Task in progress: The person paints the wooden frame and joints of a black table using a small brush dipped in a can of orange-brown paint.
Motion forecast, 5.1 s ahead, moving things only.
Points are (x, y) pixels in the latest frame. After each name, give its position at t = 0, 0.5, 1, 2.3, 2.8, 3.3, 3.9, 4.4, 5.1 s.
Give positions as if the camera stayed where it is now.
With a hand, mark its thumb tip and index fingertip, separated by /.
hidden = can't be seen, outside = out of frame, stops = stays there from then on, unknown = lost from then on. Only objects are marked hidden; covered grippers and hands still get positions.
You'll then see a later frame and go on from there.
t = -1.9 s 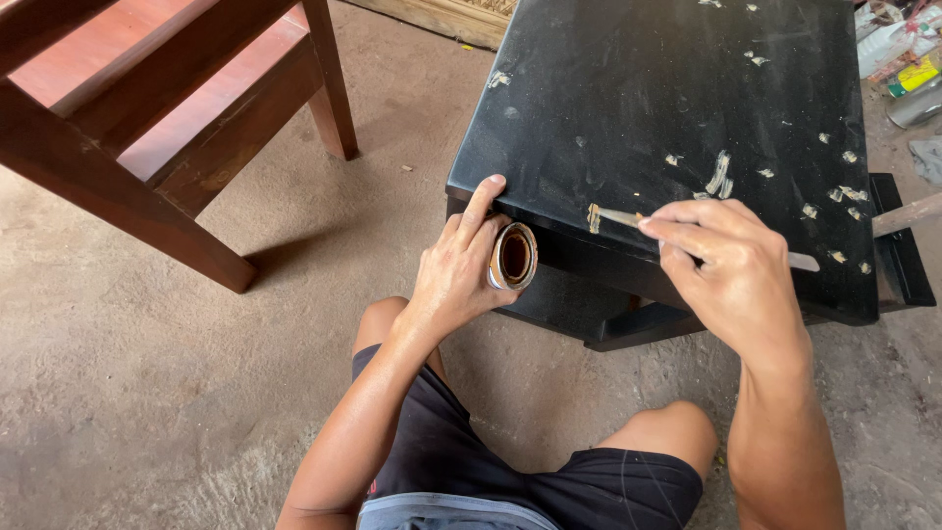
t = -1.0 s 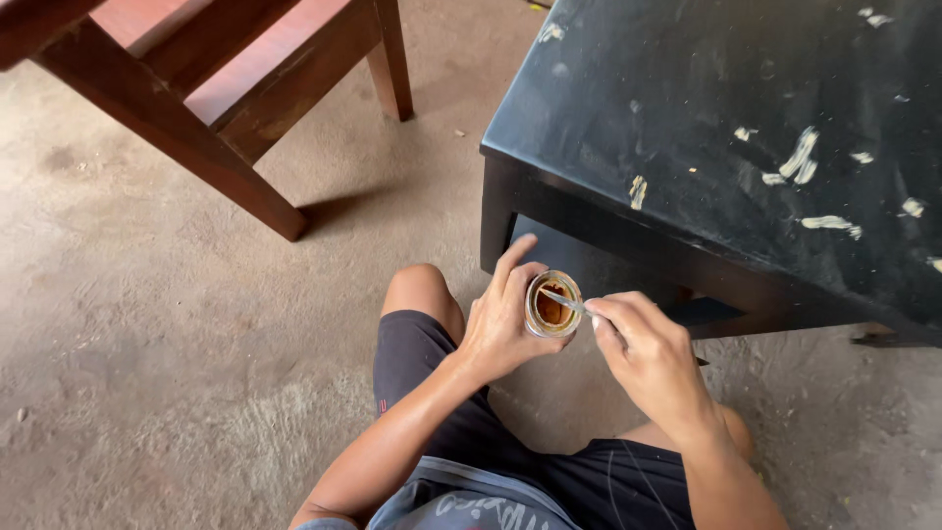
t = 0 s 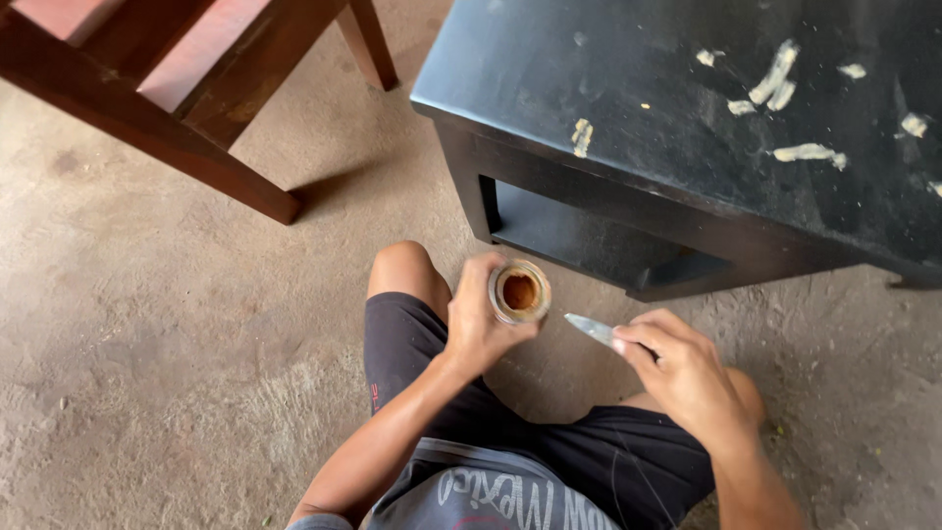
small open can of orange-brown paint: (520, 291) (529, 302) (535, 294) (568, 326) (562, 321) (565, 271) (688, 172) (730, 49) (671, 94)
thin metal applicator knife: (614, 337) (614, 335) (641, 344) (627, 348) (662, 376) (703, 382) (705, 382) (777, 340) (770, 187)
black wooden table: (684, 125) (684, 125) (684, 125) (684, 125) (684, 125) (684, 125) (684, 125) (729, 37) (662, 43)
left hand: (541, 314)/(509, 263) (550, 324)/(517, 269) (556, 321)/(526, 266) (558, 355)/(575, 288) (556, 354)/(559, 284) (596, 331)/(578, 212) (720, 217)/(678, 106) (764, 103)/outside (707, 141)/(654, 42)
right hand: (614, 343)/(611, 329) (624, 354)/(615, 330) (638, 358)/(644, 335) (636, 367)/(620, 332) (655, 399)/(665, 367) (689, 388)/(695, 383) (690, 385)/(692, 382) (736, 317)/(767, 310) (715, 170)/(783, 162)

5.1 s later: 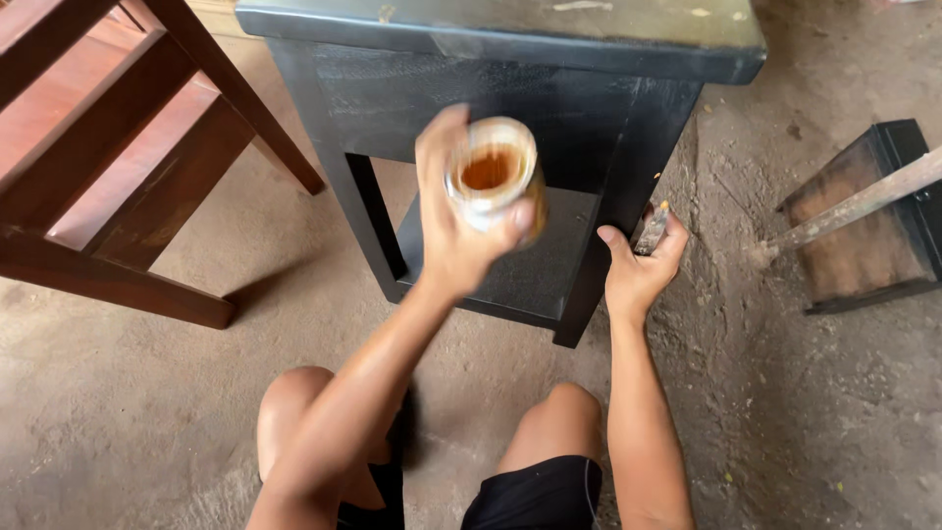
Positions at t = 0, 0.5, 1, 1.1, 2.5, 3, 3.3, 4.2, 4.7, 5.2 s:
small open can of orange-brown paint: (495, 175) (490, 204) (494, 211) (496, 213) (484, 195) (492, 199) (490, 207) stops
thin metal applicator knife: (651, 234) (664, 242) (693, 209) (696, 206) (714, 187) (652, 254) (642, 252) (635, 223) (638, 220) (667, 241)
black wooden table: (493, 132) (443, 163) (415, 160) (415, 163) (412, 164) (400, 172) (410, 173) (403, 173) (405, 173) (392, 173)
left hand: (530, 211)/(475, 135) (522, 234)/(484, 179) (522, 240)/(482, 180) (524, 244)/(484, 182) (515, 221)/(483, 167) (524, 226)/(488, 176) (525, 229)/(491, 186) stops
right hand: (600, 224)/(658, 211) (639, 244)/(681, 225) (704, 218)/(698, 199) (707, 213)/(699, 192) (729, 214)/(717, 200) (654, 265)/(654, 251) (641, 260)/(645, 240) (643, 245)/(639, 222) (643, 243)/(638, 218) (653, 245)/(642, 216)

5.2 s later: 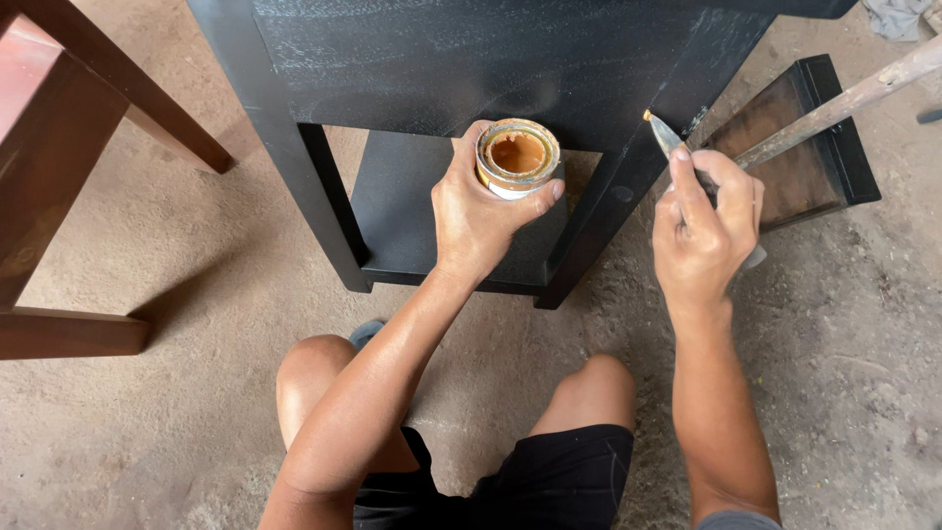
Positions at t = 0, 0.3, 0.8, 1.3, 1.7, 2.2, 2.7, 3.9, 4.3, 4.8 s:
thin metal applicator knife: (699, 175) (697, 181) (700, 180) (705, 188) (694, 194) (698, 195) (721, 174) (720, 170) (695, 170) (713, 125)
left hand: (563, 182)/(517, 137) (563, 180)/(516, 131) (563, 180)/(517, 132) (563, 179)/(515, 130) (566, 181)/(510, 123) (565, 182)/(513, 128) (563, 179)/(503, 120) stops
right hand: (678, 184)/(677, 152) (673, 185)/(666, 157) (680, 185)/(667, 153) (676, 188)/(667, 157) (671, 198)/(658, 170) (676, 203)/(660, 173) (696, 186)/(677, 150) (699, 180)/(681, 149) (693, 179)/(678, 154) (724, 154)/(715, 125)

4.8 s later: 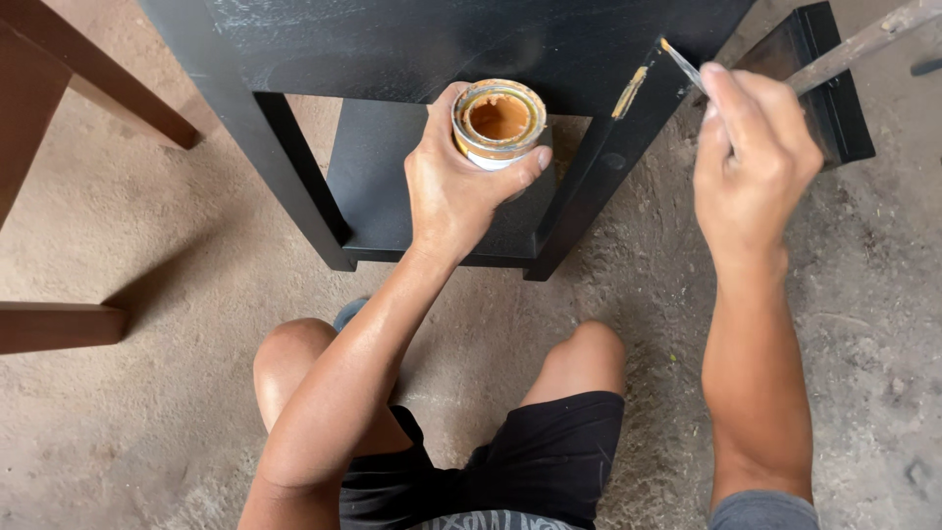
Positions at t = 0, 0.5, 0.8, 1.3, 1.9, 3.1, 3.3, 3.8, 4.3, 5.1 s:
small open can of orange-brown paint: (499, 125) (498, 132) (500, 131) (499, 133) (495, 132) (497, 141) stops
thin metal applicator knife: (705, 88) (662, 133) (709, 95) (718, 118) (735, 107) (717, 109) (722, 103) (751, 46) (757, 48) (750, 53)
left hand: (549, 153)/(485, 92) (549, 153)/(490, 100) (550, 156)/(494, 104) (548, 158)/(492, 106) (543, 160)/(487, 104) (542, 166)/(486, 113) (541, 164)/(482, 111) (542, 164)/(476, 109) (541, 167)/(475, 109) (538, 170)/(484, 117)
right hand: (717, 119)/(708, 88) (678, 143)/(666, 113) (701, 111)/(698, 73) (685, 117)/(676, 80) (695, 121)/(684, 82) (698, 123)/(683, 86) (695, 118)/(681, 83) (735, 65)/(722, 25) (726, 74)/(707, 25) (715, 77)/(692, 38)

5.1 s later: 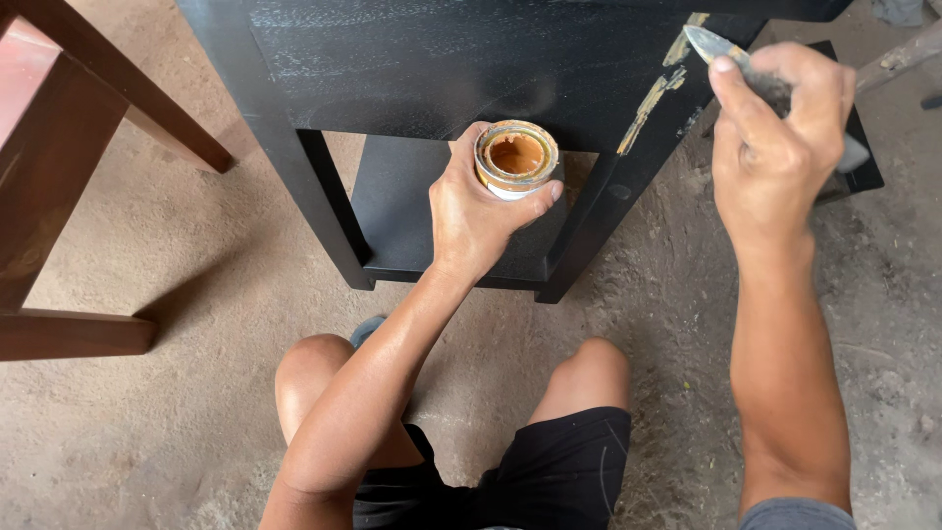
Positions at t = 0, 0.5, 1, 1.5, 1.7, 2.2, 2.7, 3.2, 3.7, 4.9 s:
small open can of orange-brown paint: (517, 160) (520, 161) (516, 161) (513, 162) (509, 160) (513, 167) (533, 184) (532, 187) (561, 178) (507, 219)
thin metal applicator knife: (767, 85) (764, 107) (768, 94) (751, 118) (773, 87) (680, 149) (560, 372) (548, 387) (571, 370) (633, 277)
black wooden table: (467, 112) (468, 112) (464, 114) (461, 114) (459, 113) (463, 122) (495, 139) (502, 139) (512, 187) (530, 194)
left hand: (561, 186)/(511, 134) (560, 181)/(511, 133) (561, 185)/(503, 130) (558, 186)/(502, 132) (556, 185)/(497, 130) (558, 195)/(498, 140) (568, 215)/(517, 158) (567, 213)/(520, 155) (600, 195)/(554, 146) (539, 248)/(498, 178)
right hand: (732, 106)/(712, 70) (735, 118)/(714, 77) (739, 118)/(718, 72) (719, 126)/(698, 93) (740, 111)/(718, 68) (695, 182)/(674, 152) (561, 366)/(558, 353) (542, 386)/(536, 372) (567, 379)/(562, 366) (629, 277)/(602, 257)

